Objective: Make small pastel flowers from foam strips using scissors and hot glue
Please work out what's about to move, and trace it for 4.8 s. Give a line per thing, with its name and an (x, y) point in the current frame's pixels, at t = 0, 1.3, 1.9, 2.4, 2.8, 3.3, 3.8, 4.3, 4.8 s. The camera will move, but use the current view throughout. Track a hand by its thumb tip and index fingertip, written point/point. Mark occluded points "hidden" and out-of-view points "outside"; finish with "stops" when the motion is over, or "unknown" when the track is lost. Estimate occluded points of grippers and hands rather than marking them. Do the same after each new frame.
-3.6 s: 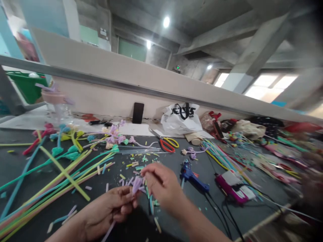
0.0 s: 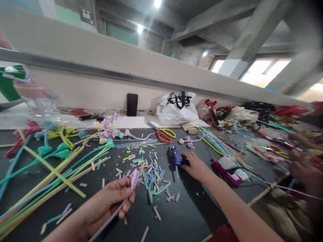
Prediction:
lilac flower with long stem: (134, 181) (131, 172) (134, 177) (135, 178) (135, 180) (137, 183) stops
short lilac strip piece: hidden hidden (146, 160) (139, 179) (139, 181) hidden hidden hidden hidden
left hand: (134, 189)/(133, 191) (131, 180)/(132, 181) (134, 185)/(132, 187) (135, 187)/(133, 188) (137, 189)/(136, 190) (137, 197)/(138, 198) (142, 192)/(138, 198) (139, 184)/(137, 197) (141, 185)/(138, 198)
right hand: (184, 164)/(181, 156) (140, 166)/(137, 169) (148, 159)/(148, 160) (145, 173)/(144, 178) (146, 174)/(142, 181) (150, 176)/(145, 185) (149, 178)/(146, 187) (145, 173)/(137, 167) (143, 177)/(136, 177)

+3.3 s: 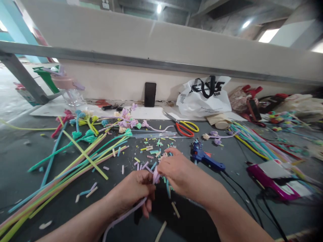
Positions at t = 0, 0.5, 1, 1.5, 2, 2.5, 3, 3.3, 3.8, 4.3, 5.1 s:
lilac flower with long stem: (155, 177) (156, 179) (156, 176) (156, 177) (154, 176) (154, 177) (153, 172) (151, 171) (151, 169) (139, 156) (143, 160)
left hand: (156, 191)/(156, 192) (160, 187)/(157, 193) (158, 178)/(156, 191) (159, 180)/(156, 193) (152, 175)/(156, 183) (151, 173)/(155, 187) (152, 177)/(154, 182) (150, 172)/(154, 179) (149, 175)/(155, 179) (138, 161)/(144, 162) (142, 165)/(146, 168)
right hand: (170, 172)/(165, 181) (169, 174)/(165, 183) (164, 168)/(156, 161) (162, 172)/(155, 171) (158, 176)/(151, 171) (159, 175)/(154, 171) (155, 163)/(152, 165) (154, 168)/(151, 165) (166, 146)/(164, 147) (167, 152)/(164, 152) (156, 162)/(153, 164)

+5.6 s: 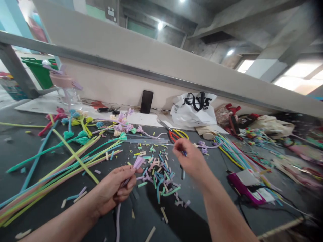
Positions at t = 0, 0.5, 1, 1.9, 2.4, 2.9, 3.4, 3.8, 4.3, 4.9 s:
blue hot glue gun: (184, 154) (191, 161) (164, 193) (162, 194) (162, 194) (164, 193) (190, 167) stops
left hand: (135, 169)/(140, 173) (135, 169)/(142, 173) (137, 167)/(141, 173) (139, 168)/(138, 177) (139, 169)/(137, 179) (138, 168)/(140, 177) (139, 169)/(142, 174) (135, 167)/(141, 169) (137, 168)/(142, 171) (139, 169)/(136, 180)
right hand: (176, 150)/(174, 148) (200, 169)/(196, 157) (163, 200)/(162, 192) (163, 200)/(160, 194) (163, 200)/(162, 197) (165, 200)/(162, 192) (189, 175)/(189, 169) (169, 167)/(167, 169) (155, 171)/(151, 177) (157, 167)/(151, 172)

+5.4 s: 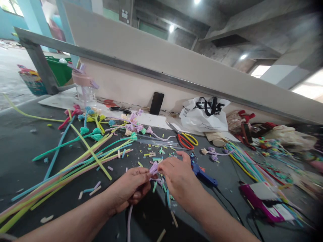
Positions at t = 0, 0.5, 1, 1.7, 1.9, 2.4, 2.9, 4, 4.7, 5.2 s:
lilac flower with long stem: (153, 170) (153, 170) (154, 171) (156, 173) (156, 175) (157, 177) (157, 176) (159, 180) (158, 183) (158, 183)
left hand: (153, 172)/(153, 181) (154, 173)/(156, 181) (154, 176)/(156, 183) (153, 175)/(155, 184) (153, 176)/(154, 185) (155, 177)/(155, 188) (154, 174)/(152, 185) (152, 178)/(154, 191) (156, 181)/(156, 193) (159, 180)/(155, 191)
right hand: (169, 173)/(160, 173) (166, 171)/(159, 174) (164, 169)/(159, 167) (158, 175)/(155, 162) (158, 178)/(156, 169) (156, 180)/(158, 176) (157, 181)/(156, 171) (171, 186)/(162, 174) (163, 186)/(164, 181) (164, 187)/(162, 182)

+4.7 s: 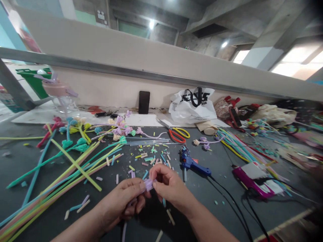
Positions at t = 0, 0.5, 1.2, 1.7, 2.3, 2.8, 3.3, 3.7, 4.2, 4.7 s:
lilac flower with long stem: (148, 185) (148, 185) (147, 186) (148, 183) (146, 183) (149, 182) (148, 181) (148, 182) (159, 178) (148, 187)
left hand: (146, 183)/(147, 195) (148, 181)/(147, 193) (149, 185)/(142, 190) (148, 184)/(145, 181) (146, 186)/(143, 185) (147, 182)/(143, 185) (146, 182)/(144, 183) (149, 186)/(144, 188) (130, 165)/(137, 167) (153, 192)/(150, 193)
right hand: (153, 187)/(154, 181) (155, 187)/(153, 182) (149, 187)/(151, 182) (150, 185)/(149, 180) (149, 179)/(152, 179) (154, 169)/(149, 172) (148, 185)/(148, 176) (149, 186)/(149, 175) (164, 172)/(160, 168) (149, 186)/(146, 181)

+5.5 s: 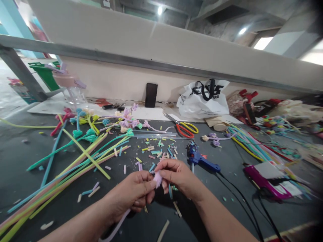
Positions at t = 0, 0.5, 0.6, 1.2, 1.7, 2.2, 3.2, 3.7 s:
lilac flower with long stem: (157, 180) (155, 173) (153, 170) (139, 156) (137, 156) (145, 162) stops
blue hot glue gun: (201, 160) (201, 160) (201, 160) (201, 160) (195, 156) (200, 179) (181, 193) (176, 192)
left hand: (158, 179)/(156, 186) (154, 174)/(148, 182) (150, 170)/(145, 179) (141, 161)/(139, 168) (142, 160)/(144, 164) (142, 158)/(142, 169) (142, 161)/(142, 170) (142, 160)/(141, 172)
right hand: (160, 172)/(157, 172) (171, 157)/(164, 149) (178, 152)/(174, 147) (197, 157)/(196, 157) (209, 166)/(200, 152) (188, 184)/(184, 179) (168, 197)/(166, 187) (167, 197)/(164, 186)

